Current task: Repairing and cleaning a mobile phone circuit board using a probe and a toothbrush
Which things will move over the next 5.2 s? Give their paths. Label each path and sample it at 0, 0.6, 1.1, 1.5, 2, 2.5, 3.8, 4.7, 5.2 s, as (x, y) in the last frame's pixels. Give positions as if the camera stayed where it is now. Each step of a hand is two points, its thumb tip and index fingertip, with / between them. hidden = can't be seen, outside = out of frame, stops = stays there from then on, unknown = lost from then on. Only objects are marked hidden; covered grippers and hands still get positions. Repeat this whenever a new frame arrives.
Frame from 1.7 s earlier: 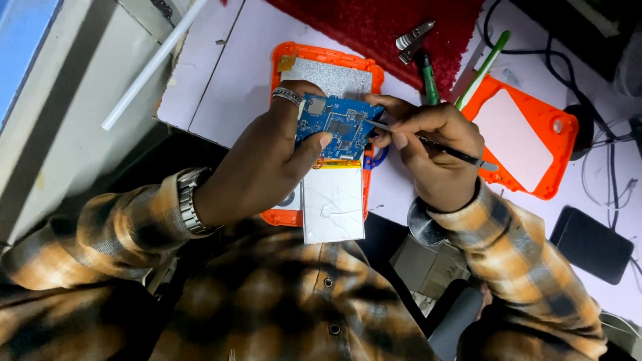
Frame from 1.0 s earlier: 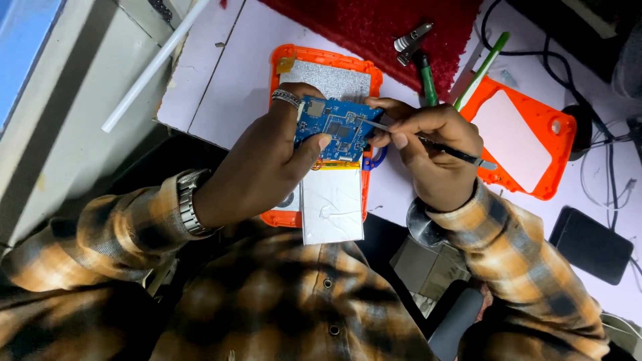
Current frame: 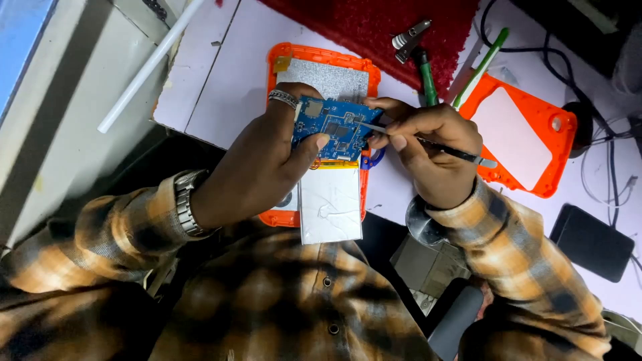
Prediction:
black metal tweezers: (431, 144) (433, 142) (579, 119) (509, 70) (502, 65) (498, 69) (461, 133) (446, 114) (497, 110)
green toothbrush: (478, 72) (478, 72) (478, 72) (455, 98) (449, 109) (446, 119) (398, 133) (388, 125) (451, 83)
right hand: (397, 135)/(400, 136) (403, 133)/(405, 129) (571, 87)/(535, 63) (475, 82)/(465, 76) (464, 88)/(454, 91) (472, 96)/(452, 103) (421, 122)/(421, 132) (403, 121)/(408, 123) (461, 79)/(469, 89)

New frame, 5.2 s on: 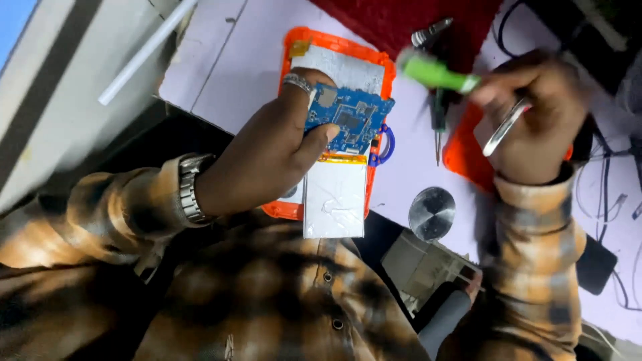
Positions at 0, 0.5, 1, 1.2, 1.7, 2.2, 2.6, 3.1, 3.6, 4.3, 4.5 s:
black metal tweezers: (514, 115) (512, 99) (529, 118) (483, 147) (454, 129) (448, 130) (444, 140) (452, 143) stops
green toothbrush: (469, 84) (475, 52) (450, 85) (461, 85) stops
right hand: (481, 81)/(487, 92) (488, 53)/(495, 62) (549, 110)/(478, 55) (439, 135)/(470, 116) (423, 120)/(431, 117) (415, 127)/(413, 121) (398, 147)/(415, 138) (408, 138)/(424, 139) (404, 139)/(420, 144) (403, 138)/(414, 146) (400, 138)/(411, 148)

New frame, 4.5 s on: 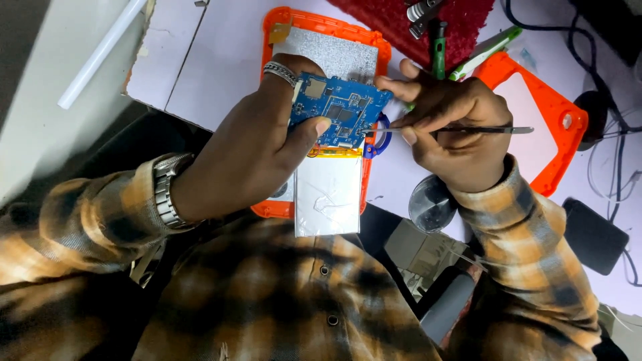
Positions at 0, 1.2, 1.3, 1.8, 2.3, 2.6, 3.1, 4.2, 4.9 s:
black metal tweezers: (451, 129) (452, 129) (451, 128) (452, 127) (453, 126) (569, 95) (468, 119) (537, 99) (460, 131)
green toothbrush: (462, 67) (462, 67) (462, 67) (462, 67) (462, 67) (462, 67) (407, 132) (470, 63) (478, 49)
right hand: (397, 127)/(409, 138) (402, 133)/(414, 134) (401, 129)/(415, 133) (401, 127)/(422, 131) (400, 129)/(425, 131) (539, 54)/(516, 44) (449, 92)/(432, 131) (518, 85)/outside (419, 140)/(406, 138)

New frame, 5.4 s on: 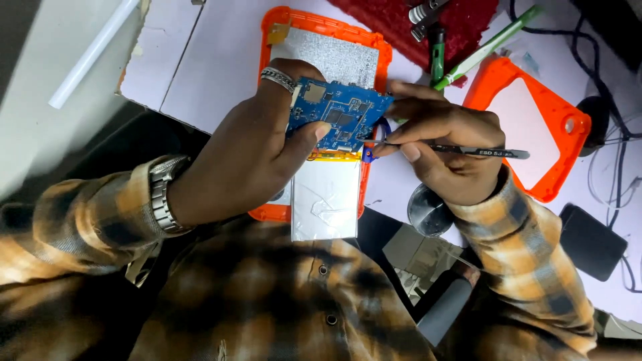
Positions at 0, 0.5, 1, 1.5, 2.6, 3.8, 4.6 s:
black metal tweezers: (445, 148) (444, 146) (447, 145) (445, 146) (448, 145) (452, 139) (453, 137)
right hand: (404, 138)/(394, 136) (402, 136)/(392, 137) (407, 136)/(399, 134) (397, 131)/(380, 140) (405, 136)/(396, 136) (417, 130)/(403, 131) (418, 127)/(409, 129)

